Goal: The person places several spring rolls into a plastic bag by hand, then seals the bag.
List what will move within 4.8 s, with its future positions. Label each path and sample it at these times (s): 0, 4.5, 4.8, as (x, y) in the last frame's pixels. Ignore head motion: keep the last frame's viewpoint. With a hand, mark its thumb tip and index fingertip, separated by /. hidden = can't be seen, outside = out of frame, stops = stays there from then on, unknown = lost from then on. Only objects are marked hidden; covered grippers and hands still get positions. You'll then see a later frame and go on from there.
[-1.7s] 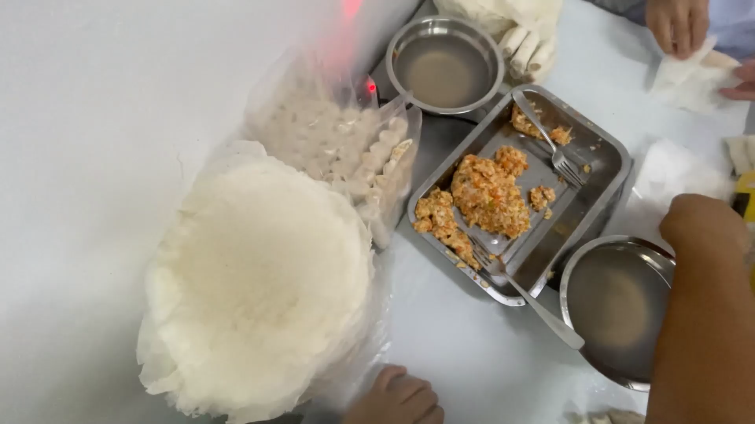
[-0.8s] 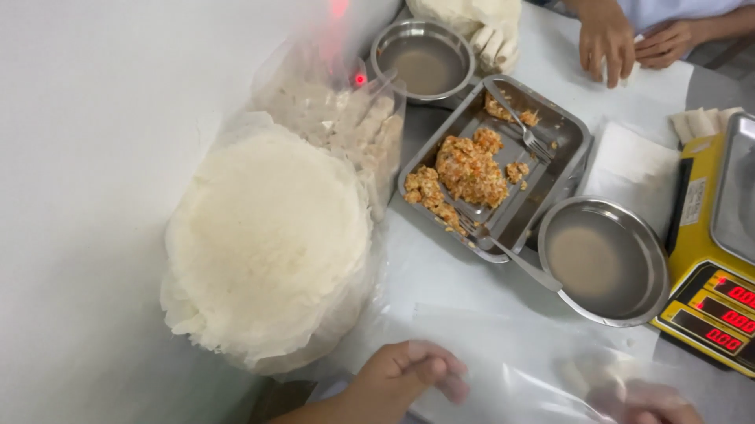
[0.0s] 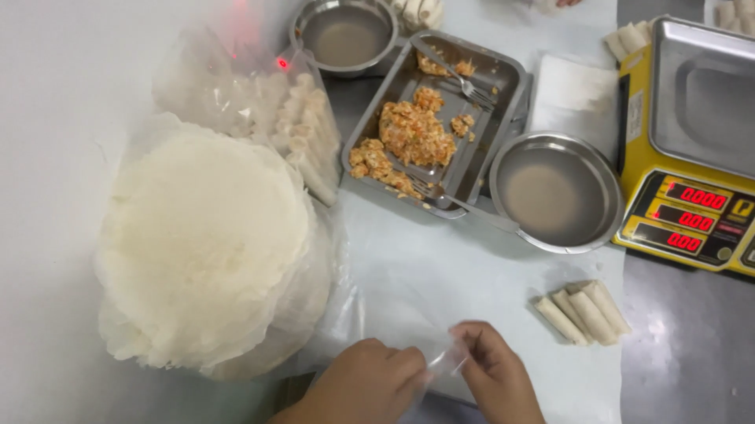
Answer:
clear plastic bag: (407, 342) (447, 342) (411, 316)
left hand: (422, 373)/(402, 382) (413, 342)/(430, 343) (356, 298)/(394, 290)
right hand: (459, 351)/(456, 338) (442, 372)/(431, 328) (550, 374)/(533, 359)

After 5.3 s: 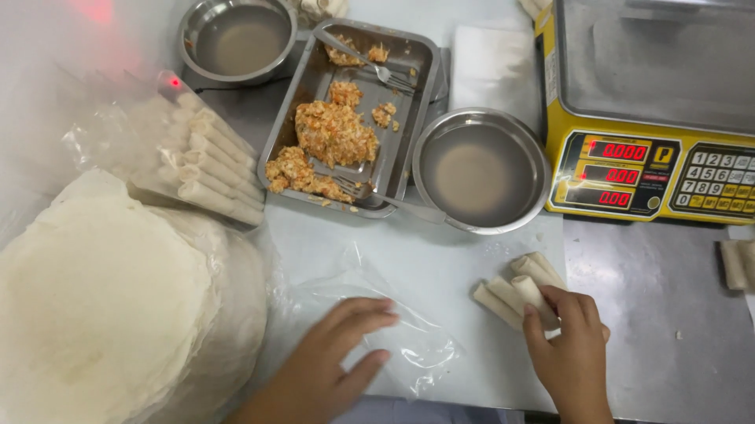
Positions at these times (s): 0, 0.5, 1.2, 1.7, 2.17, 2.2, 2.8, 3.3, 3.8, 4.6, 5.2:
spring roll: (534, 302) (424, 339) (440, 354) (441, 372) (440, 376) (440, 377) (439, 383) (434, 385) (410, 387) (379, 385) (384, 402)
spring roll: (498, 306) (495, 302) (480, 333) (463, 362) (465, 370) (465, 371) (473, 386) (460, 380) (428, 372) (401, 372) (409, 384)
left hand: (385, 351)/(395, 316) (439, 327)/(444, 325) (448, 350)/(461, 319) (451, 369)/(468, 350) (459, 379)/(469, 345) (455, 380)/(468, 343) (446, 388)/(446, 345) (450, 392)/(447, 349) (436, 393)/(434, 327) (408, 364)/(430, 328) (422, 387)/(447, 342)
right hand: (530, 313)/(537, 291) (489, 341)/(484, 317) (485, 348)/(485, 314) (471, 387)/(471, 339) (467, 394)/(473, 350) (468, 393)/(474, 349) (477, 401)/(489, 365) (468, 396)/(474, 357) (422, 401)/(424, 355) (438, 417)/(419, 390) (437, 418)/(431, 409)

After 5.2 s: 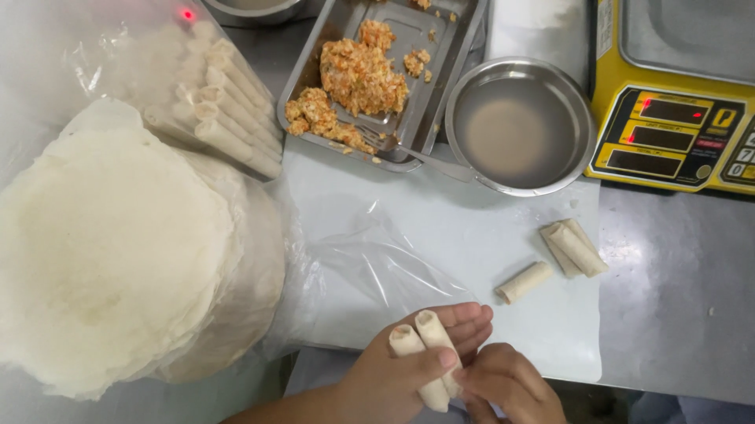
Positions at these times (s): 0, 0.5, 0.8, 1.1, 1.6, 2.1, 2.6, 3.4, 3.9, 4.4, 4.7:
spring roll: (419, 367) (439, 403) (442, 410) (425, 386) (426, 397) (430, 392) (436, 398) (445, 402) (422, 358) (423, 364) (423, 368)
spring roll: (441, 351) (463, 385) (471, 397) (488, 406) (477, 393) (490, 404) (473, 372) (475, 366) (462, 341) (444, 352) (443, 355)
left hand: (452, 355)/(475, 311) (496, 351)/(491, 381) (501, 363)/(492, 382) (471, 407)/(517, 391) (477, 402)/(498, 370) (485, 411)/(518, 407) (478, 389)/(484, 350) (478, 383)/(480, 343) (460, 349)/(473, 316) (456, 360)/(471, 315) (451, 353)/(473, 315)
right hand: (461, 387)/(456, 377) (482, 384)/(464, 384) (497, 388)/(483, 401) (529, 409)/(507, 410) (508, 390)/(492, 380) (523, 403)/(505, 403) (488, 381)/(490, 372) (487, 372)/(489, 372) (461, 367)/(466, 338) (448, 376)/(451, 338) (464, 385)/(450, 337)

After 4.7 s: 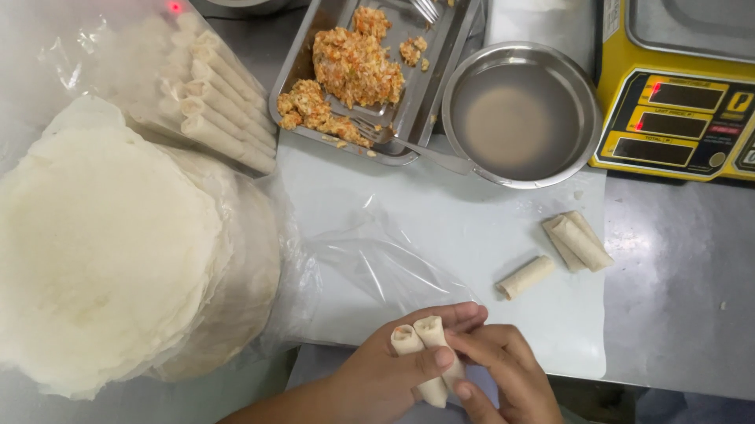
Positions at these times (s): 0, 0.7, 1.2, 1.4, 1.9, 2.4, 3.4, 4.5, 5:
spring roll: (419, 365) (402, 356) (412, 358) (413, 360) (416, 365) (411, 367) (424, 376) (418, 354) (420, 366)
spring roll: (440, 352) (421, 344) (433, 348) (433, 350) (439, 355) (435, 360) (449, 369) (437, 340) (441, 354)
spring roll: (525, 277) (520, 282) (461, 337) (455, 339) (458, 338) (473, 380) (487, 384) (471, 338) (465, 337)
left hand: (446, 351)/(472, 310) (438, 337)/(452, 306) (454, 346)/(472, 320) (452, 348)/(476, 320) (469, 372)/(485, 343) (465, 382)/(480, 351) (487, 393)/(520, 383) (467, 350)/(478, 318) (457, 351)/(482, 319)
right hand: (461, 383)/(448, 333) (542, 299)/(520, 272) (461, 351)/(460, 305) (469, 351)/(462, 307) (463, 350)/(460, 336) (502, 366)/(486, 360) (521, 375)/(490, 370) (467, 368)/(488, 325) (471, 361)/(474, 316)

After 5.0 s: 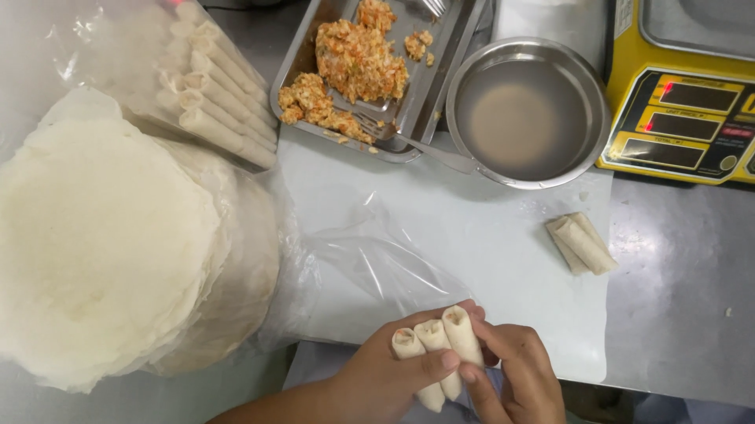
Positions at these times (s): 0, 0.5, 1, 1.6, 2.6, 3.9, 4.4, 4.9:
spring roll: (418, 369) (406, 355) (402, 360) (408, 365) (417, 372) (405, 368) stops
spring roll: (439, 358) (426, 346) (422, 351) (429, 357) (439, 366) (427, 359) stops
spring roll: (464, 342) (446, 334) (443, 340) (451, 345) (462, 360) (449, 350) stops
spring roll: (585, 245) (585, 245) (598, 243) (479, 339) (484, 359) (477, 343) (481, 339) (470, 342)
left hand: (455, 356)/(482, 323) (439, 337)/(465, 305) (434, 341)/(453, 311) (446, 349)/(475, 312) (459, 360)/(472, 357) (438, 346)/(457, 332) (439, 354)/(454, 347) (450, 361)/(465, 341)
right hand: (470, 365)/(474, 319) (553, 348)/(495, 304) (592, 264)/(607, 238) (485, 351)/(487, 305) (484, 329)/(475, 336) (496, 386)/(500, 354) (497, 372)/(495, 323) (491, 374)/(486, 324)

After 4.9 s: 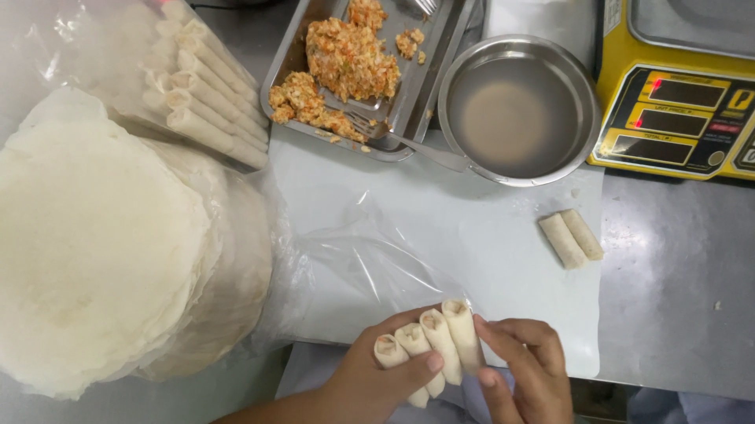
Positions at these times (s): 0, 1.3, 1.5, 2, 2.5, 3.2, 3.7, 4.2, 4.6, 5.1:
spring roll: (442, 346) (453, 353) (452, 361) (454, 362) (453, 355) (443, 345) (445, 339) (455, 348) (443, 341) (443, 342)
spring roll: (464, 337) (484, 376) (476, 368) (474, 382) (473, 365) (471, 336) (468, 329) (476, 350) (471, 337) (470, 331)
left hand: (444, 357)/(460, 336) (455, 377)/(471, 332) (451, 374)/(475, 337) (465, 387)/(469, 383) (452, 379)/(474, 334) (438, 352)/(455, 309) (452, 361)/(474, 316) (456, 372)/(469, 324) (446, 350)/(464, 319) (440, 349)/(457, 308)
right hand: (486, 369)/(480, 320) (513, 354)/(501, 360) (503, 339)/(486, 335) (502, 359)/(492, 365) (499, 349)/(482, 343) (477, 355)/(474, 311) (490, 343)/(471, 321) (491, 347)/(488, 345) (471, 361)/(492, 309) (482, 351)/(499, 320)

